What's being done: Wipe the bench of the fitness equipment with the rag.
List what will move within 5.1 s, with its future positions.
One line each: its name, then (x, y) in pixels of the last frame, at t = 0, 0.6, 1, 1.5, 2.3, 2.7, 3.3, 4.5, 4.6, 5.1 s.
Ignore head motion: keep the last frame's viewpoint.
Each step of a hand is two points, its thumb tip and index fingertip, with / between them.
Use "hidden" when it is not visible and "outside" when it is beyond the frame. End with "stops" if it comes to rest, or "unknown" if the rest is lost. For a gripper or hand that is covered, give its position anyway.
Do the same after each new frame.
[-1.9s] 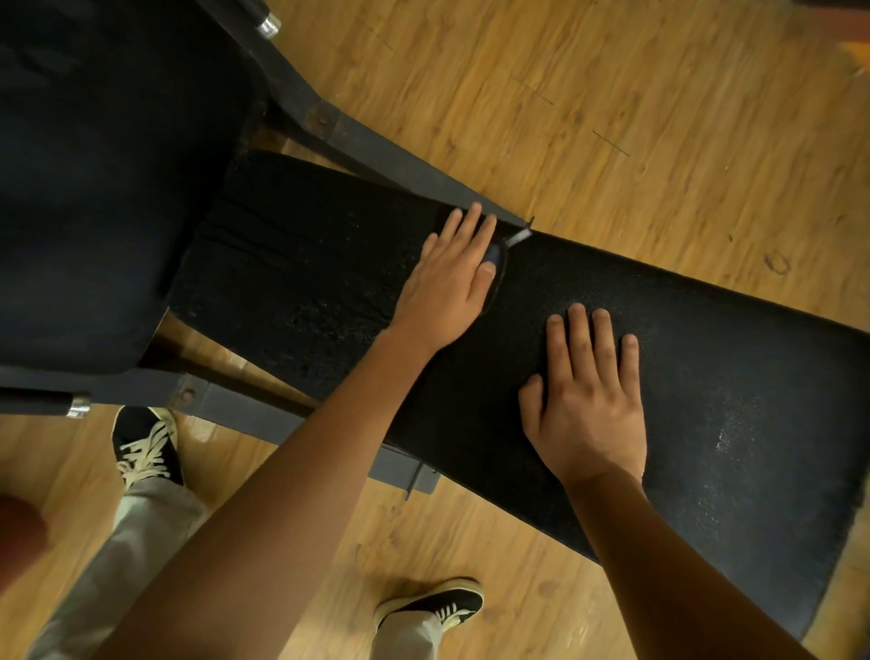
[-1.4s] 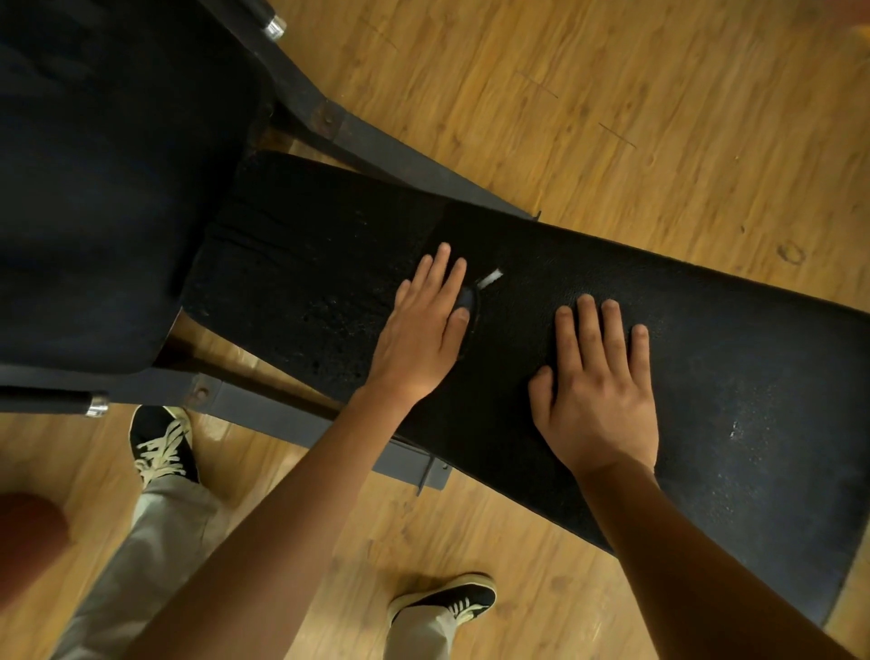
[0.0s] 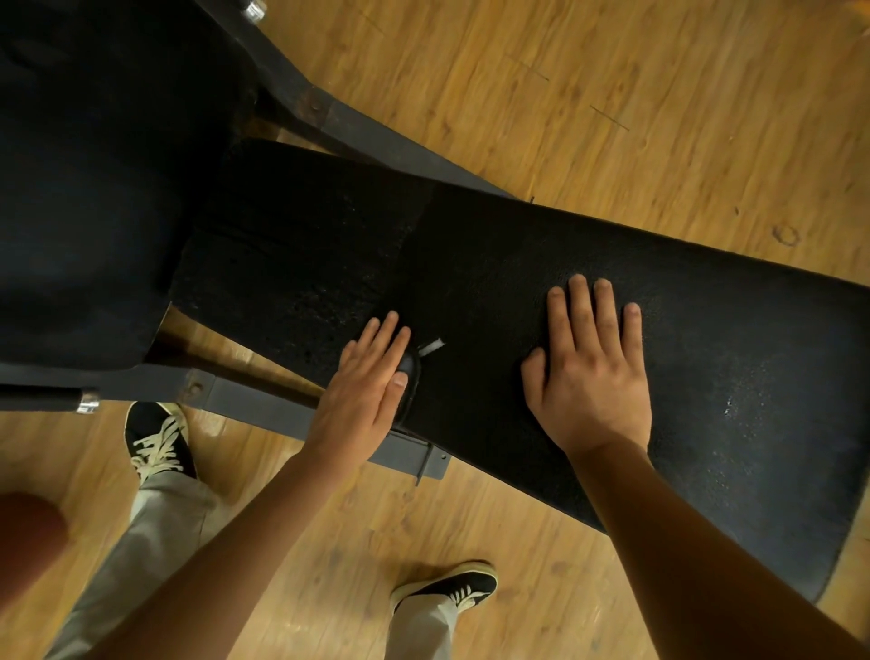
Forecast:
dark blue-gray rag with a small tag: (406, 367) (482, 249) (483, 184) (481, 189) (447, 286) (455, 246) (425, 286) (472, 201) (467, 172) (457, 204)
left hand: (398, 370)/(403, 328) (472, 243)/(479, 203) (476, 193)/(472, 156) (470, 193)/(473, 154) (437, 291)/(441, 246) (442, 255)/(447, 213) (416, 295)/(417, 251) (462, 199)/(465, 164) (460, 175)/(460, 143) (447, 202)/(447, 164)

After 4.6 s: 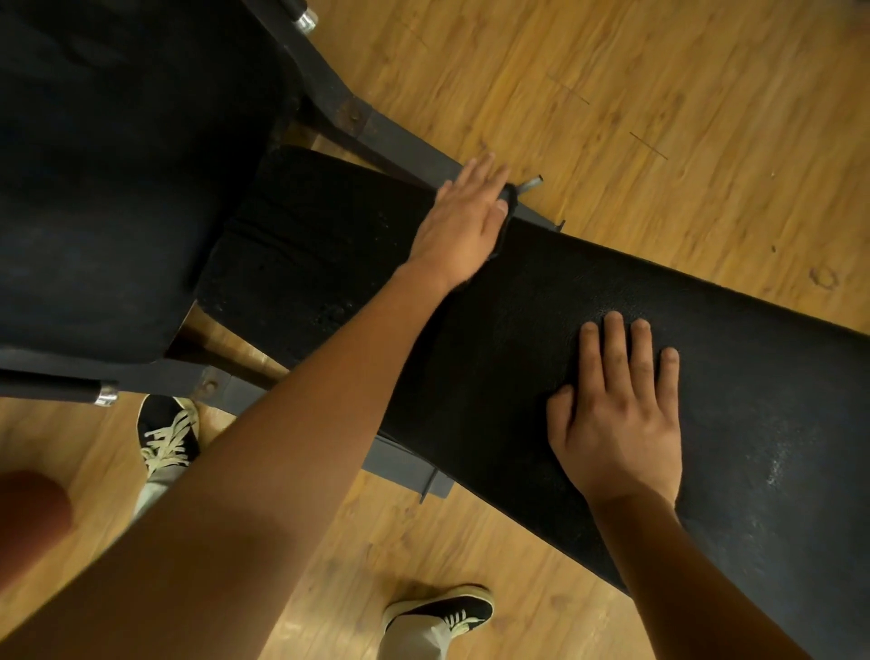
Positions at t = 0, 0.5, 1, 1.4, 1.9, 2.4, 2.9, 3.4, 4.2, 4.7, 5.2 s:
dark blue-gray rag with a small tag: (507, 199) (494, 230) (475, 252) (444, 283) (447, 277) (426, 301) (430, 297) (426, 291) (420, 301) (390, 344) (434, 258)
left hand: (500, 201)/(502, 168) (485, 228)/(487, 189) (468, 248)/(471, 208) (438, 289)/(440, 243) (433, 283)/(437, 244) (417, 303)/(423, 263) (418, 297)/(427, 256) (411, 297)/(420, 251) (410, 302)/(418, 256) (379, 349)/(386, 303) (416, 257)/(428, 213)
right hand: (574, 381)/(607, 324) (572, 380)/(605, 325) (572, 380)/(604, 325) (573, 380)/(604, 325) (572, 379)/(604, 323) (568, 378)/(598, 319) (472, 304)/(529, 256) (460, 318)/(501, 264) (465, 341)/(501, 286) (464, 341)/(501, 285) (459, 345)/(498, 285)

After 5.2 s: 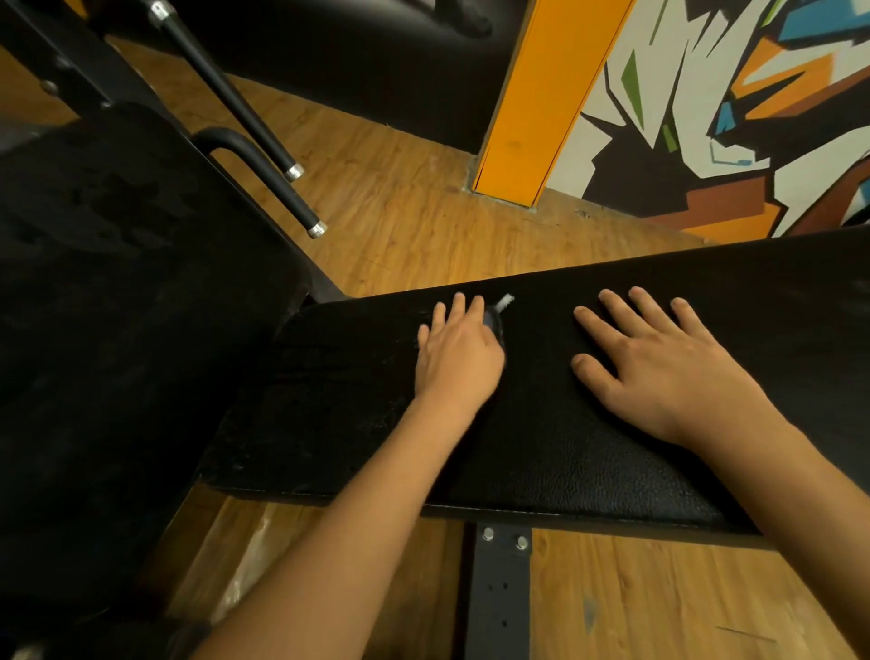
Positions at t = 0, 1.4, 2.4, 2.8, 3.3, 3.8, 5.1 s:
dark blue-gray rag with a small tag: (492, 323) (479, 316) (474, 367) (476, 386) (473, 290) (460, 290) (442, 294)
left hand: (477, 320)/(473, 288) (470, 321)/(468, 291) (465, 373)/(461, 333) (466, 382)/(462, 341) (459, 293)/(441, 268) (446, 292)/(434, 273) (430, 295)/(420, 278)
right hand: (578, 350)/(578, 296) (577, 350)/(576, 299) (575, 350)/(578, 300) (577, 352)/(576, 299) (573, 351)/(574, 296) (567, 351)/(571, 296) (531, 364)/(537, 315)

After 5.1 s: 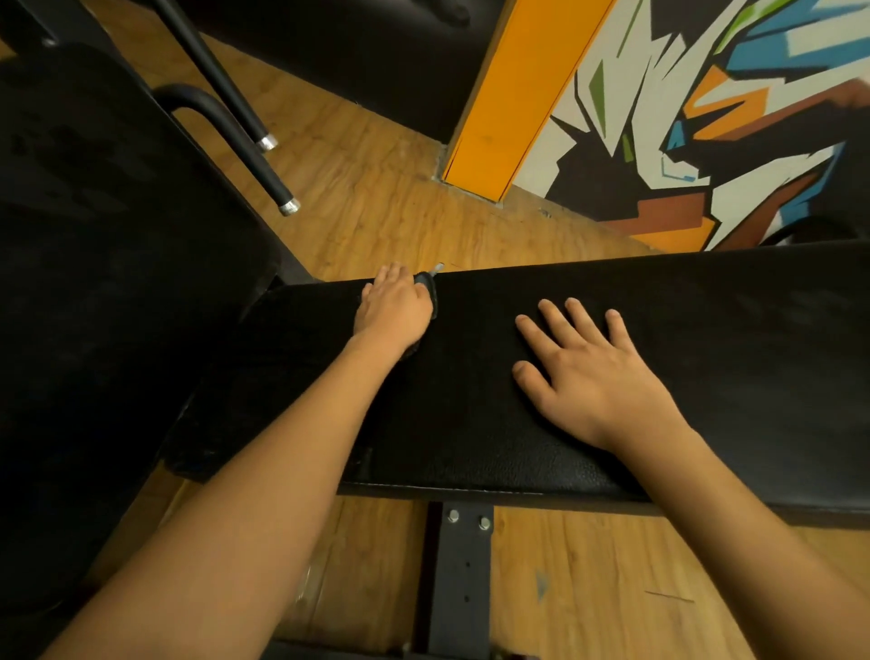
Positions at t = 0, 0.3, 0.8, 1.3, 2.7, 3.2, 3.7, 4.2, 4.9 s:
dark blue-gray rag with a small tag: (424, 283) (414, 340) (421, 338) (430, 347) (399, 293) (391, 332) (387, 389) (386, 293) (381, 287)
left hand: (414, 283)/(402, 265) (407, 341)/(392, 310) (414, 343)/(402, 310) (422, 342)/(413, 309) (392, 290)/(385, 272) (385, 335)/(373, 305) (380, 393)/(369, 351) (377, 293)/(369, 277) (374, 285)/(364, 267)

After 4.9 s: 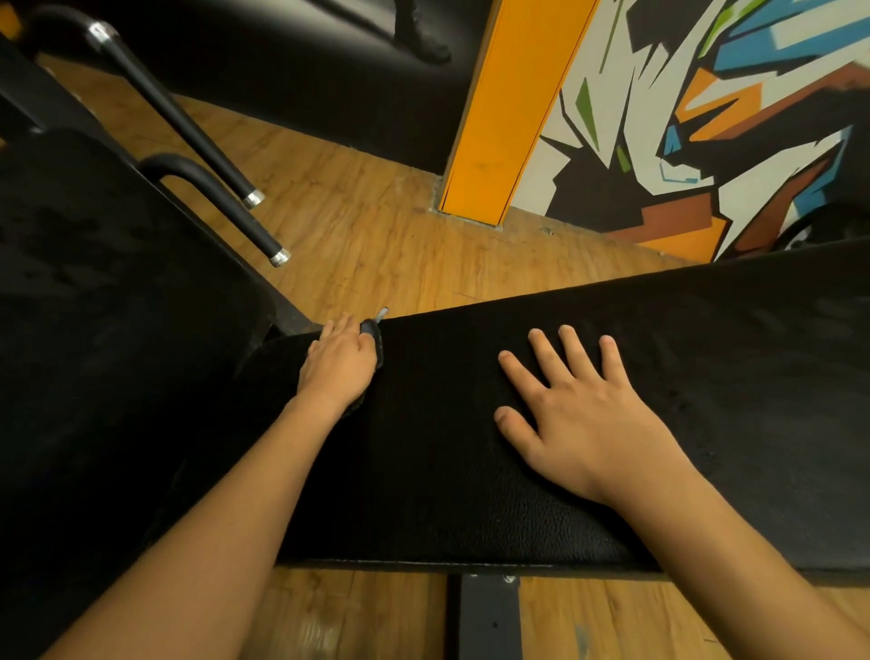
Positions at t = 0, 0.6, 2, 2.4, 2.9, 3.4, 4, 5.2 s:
dark blue-gray rag with a small tag: (371, 331) (368, 327) (345, 429) (348, 371) (347, 381) (352, 321) (356, 326) (338, 438)
left hand: (362, 330)/(352, 312) (362, 328)/(353, 308) (343, 427)/(332, 386) (345, 376)/(334, 345) (343, 374)/(336, 344) (348, 318)/(342, 302) (350, 324)/(341, 307) (336, 442)/(322, 400)

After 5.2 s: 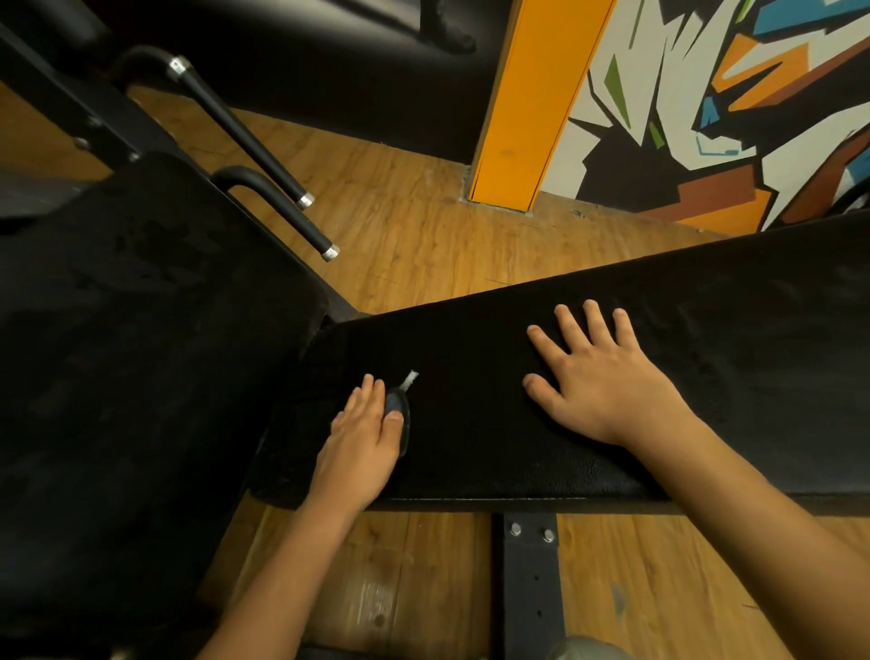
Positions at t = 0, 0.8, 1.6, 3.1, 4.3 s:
dark blue-gray rag with a small tag: (396, 404) (390, 376) (388, 332) (363, 424) (363, 347)
left hand: (395, 407)/(379, 374) (382, 374)/(372, 349) (379, 329)/(374, 309) (359, 429)/(347, 391) (354, 350)/(346, 330)
right hand: (528, 372)/(531, 321) (495, 397)/(495, 338) (486, 392)/(488, 336) stops

